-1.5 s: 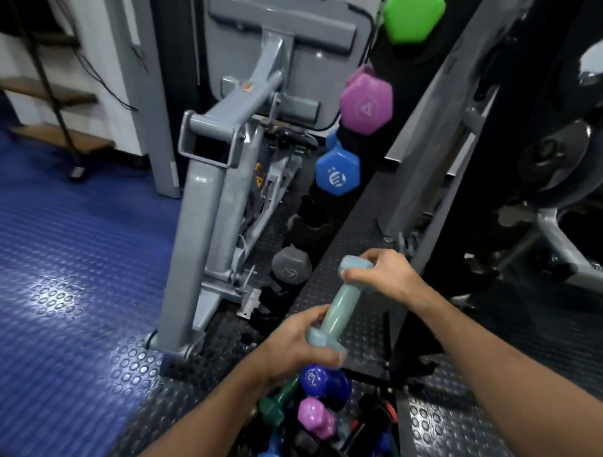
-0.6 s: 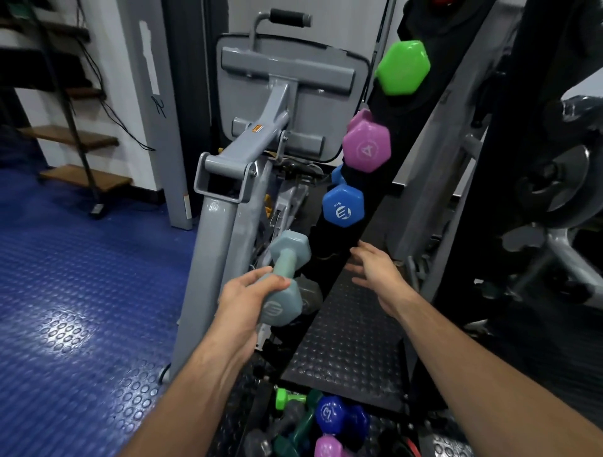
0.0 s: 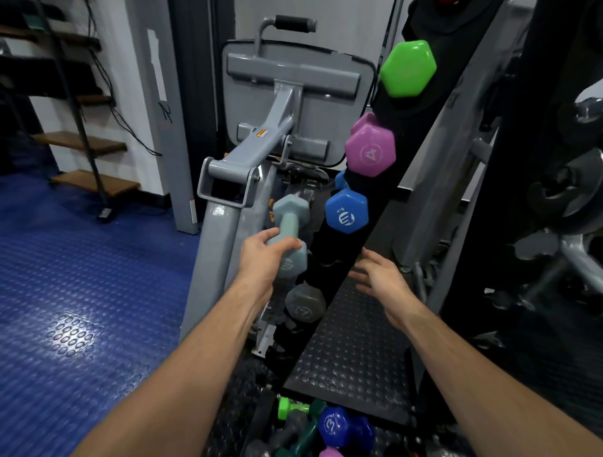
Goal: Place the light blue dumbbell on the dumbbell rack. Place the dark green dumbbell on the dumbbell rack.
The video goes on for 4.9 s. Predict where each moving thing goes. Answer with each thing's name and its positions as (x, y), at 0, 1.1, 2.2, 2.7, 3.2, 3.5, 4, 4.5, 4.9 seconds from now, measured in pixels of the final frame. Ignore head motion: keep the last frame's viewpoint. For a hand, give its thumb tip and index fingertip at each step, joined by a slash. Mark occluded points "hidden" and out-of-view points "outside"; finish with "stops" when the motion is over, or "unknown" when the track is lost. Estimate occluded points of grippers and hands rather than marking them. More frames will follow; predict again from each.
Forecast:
light blue dumbbell: (289, 232) (327, 263) stops
dark green dumbbell: (305, 435) (305, 435) (305, 435) (305, 435) (305, 435) (303, 434) (305, 434) (303, 408) (292, 403)
left hand: (302, 244)/(284, 233) (345, 272)/(327, 245) (307, 326)/(280, 311) (300, 395)/(283, 394) (281, 447)/outside (299, 444)/outside (298, 454)/outside (291, 425)/(284, 441) (279, 419)/(269, 418)
right hand: (358, 263)/(353, 245) (357, 269)/(350, 247) (347, 336)/(349, 316) (340, 399)/(339, 388) (317, 400)/(323, 401) (310, 407)/(321, 411) (315, 417)/(326, 412) (321, 396)/(330, 387) (312, 384)/(321, 383)

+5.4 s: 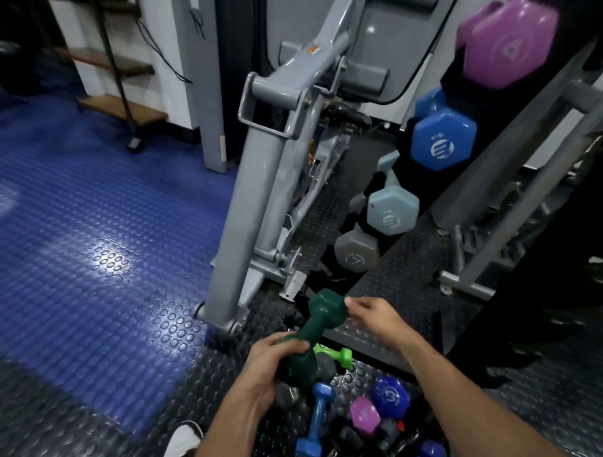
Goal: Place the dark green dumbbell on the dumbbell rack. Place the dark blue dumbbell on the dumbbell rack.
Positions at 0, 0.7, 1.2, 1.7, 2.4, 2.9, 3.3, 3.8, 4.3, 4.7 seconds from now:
dark green dumbbell: (313, 332) (311, 247) (331, 249) (336, 270) (331, 278) stops
dark blue dumbbell: (390, 397) (390, 397) (390, 397) (390, 397) (390, 397) (390, 397) (387, 377) (361, 349) (336, 349) (291, 338)
left hand: (310, 357)/(304, 341) (322, 266)/(306, 255) (345, 282)/(322, 247) (347, 294)/(336, 258) (338, 345)/(321, 336) (351, 358)/(339, 344) (356, 364)/(346, 353) (337, 352)/(333, 365) (324, 353)/(325, 361) (278, 343)/(282, 346)
right hand: (341, 304)/(344, 307) (362, 289)/(355, 266) (366, 295)/(359, 266) (366, 293)/(362, 264) (390, 407)/(376, 365) (398, 416)/(372, 375) (392, 410)/(384, 367) (367, 374)/(364, 335) (346, 355)/(352, 316) (301, 318)/(315, 294)

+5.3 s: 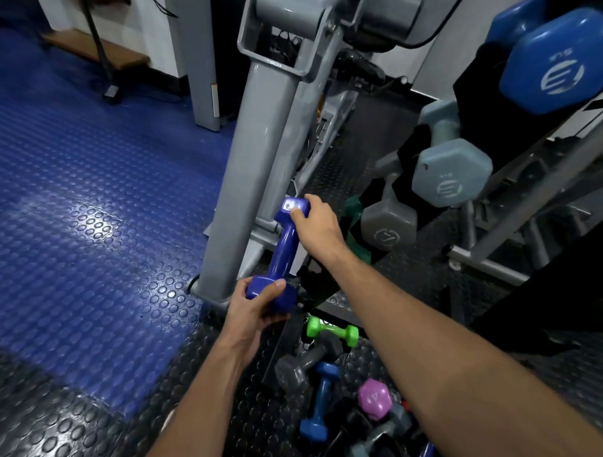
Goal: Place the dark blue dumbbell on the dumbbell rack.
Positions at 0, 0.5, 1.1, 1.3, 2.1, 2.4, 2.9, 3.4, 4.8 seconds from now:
dark blue dumbbell: (284, 253) (291, 258) (319, 251) (324, 272) (320, 285) stops
black dumbbell: (348, 441) (348, 441) (348, 441) (348, 441) (348, 441) (348, 441) (348, 441) (348, 441) (272, 311)
pink dumbbell: (375, 399) (375, 399) (375, 399) (375, 399) (375, 399) (375, 399) (365, 390) (377, 392) (340, 386)
left hand: (283, 286)/(269, 280) (297, 276)/(277, 276) (332, 276)/(305, 269) (345, 296)/(311, 270) (334, 335)/(317, 329) (340, 426)/(336, 433) (342, 450)/(323, 432) outside/(312, 446) (288, 330)/(283, 333)
right hand: (294, 210)/(304, 198) (369, 279)/(362, 277) (376, 248)/(355, 248) (375, 250)/(353, 249) (383, 315)/(376, 314) (384, 390)/(381, 378) (361, 417)/(353, 384) (360, 436)/(339, 385) (370, 261)/(352, 262)

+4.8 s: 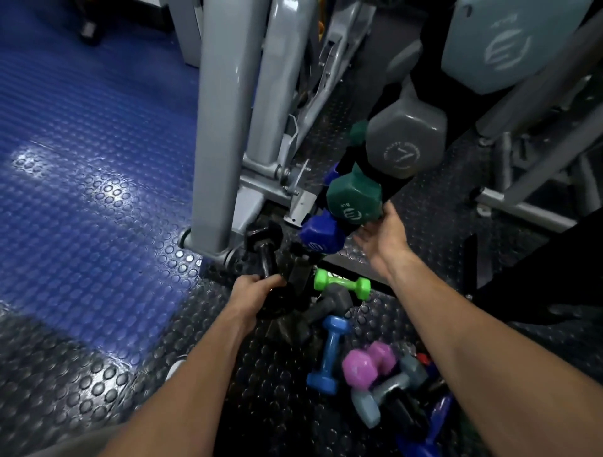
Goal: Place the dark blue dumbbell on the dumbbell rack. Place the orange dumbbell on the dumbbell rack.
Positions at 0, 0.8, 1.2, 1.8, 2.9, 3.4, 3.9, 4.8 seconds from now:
black dumbbell: (268, 263) (293, 215) (301, 215) (307, 214) (304, 255) stops
black dumbbell: (456, 372) (456, 372) (456, 372) (456, 372) (456, 372) (456, 372) (459, 380) (416, 350)
left hand: (286, 282)/(281, 286) (306, 239)/(301, 239) (310, 239)/(303, 236) (309, 240)/(305, 239) (303, 267)/(303, 253) (402, 366)/(394, 356) (461, 411)/(435, 376) (394, 347)/(387, 350)
right hand: (381, 200)/(360, 202) (377, 204)/(355, 205) (377, 205)/(357, 205) (376, 206)/(359, 214) (388, 244)/(378, 246) (494, 367)/(485, 362) (489, 420)/(481, 417) outside

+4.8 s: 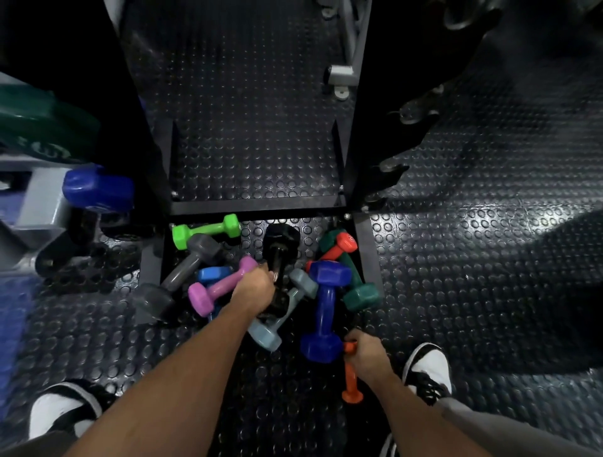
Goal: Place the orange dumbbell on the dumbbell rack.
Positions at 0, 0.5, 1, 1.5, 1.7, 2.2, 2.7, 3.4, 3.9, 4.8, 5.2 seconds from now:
orange dumbbell: (351, 374) (362, 369) (348, 289) hidden hidden hidden hidden hidden hidden hidden hidden
left hand: (269, 271)/(267, 276) (285, 294)/(274, 284) (322, 287)/(316, 286) outside unknown
right hand: (352, 357)/(343, 347) (362, 353)/(349, 341) (345, 272)/(339, 254) unknown

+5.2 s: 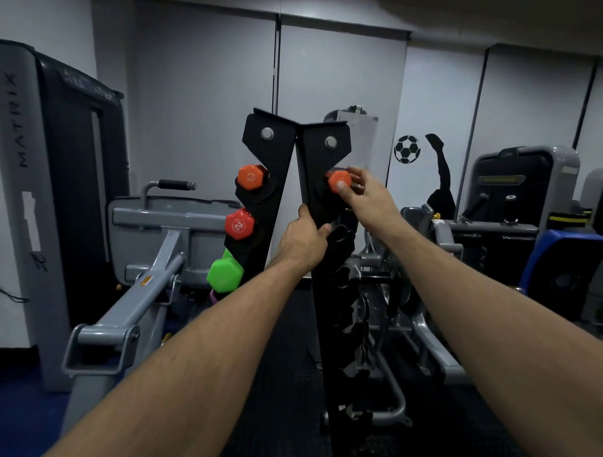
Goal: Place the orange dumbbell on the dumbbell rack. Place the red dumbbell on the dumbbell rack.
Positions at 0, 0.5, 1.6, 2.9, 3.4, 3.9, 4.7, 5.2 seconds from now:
red dumbbell: outside outside outside outside (326, 417) (370, 270) (343, 234) (341, 235)
left hand: (329, 223)/(313, 211) (298, 351)/(286, 332) outside outside (323, 454)/(311, 415) (366, 299)/(352, 276) (346, 243)/(310, 225) (349, 240)/(326, 224)
right hand: (335, 183)/(347, 169) (341, 355)/(358, 328) outside outside (351, 381)/(362, 381) (381, 239)/(388, 234) (343, 208)/(347, 207) (346, 205)/(345, 205)

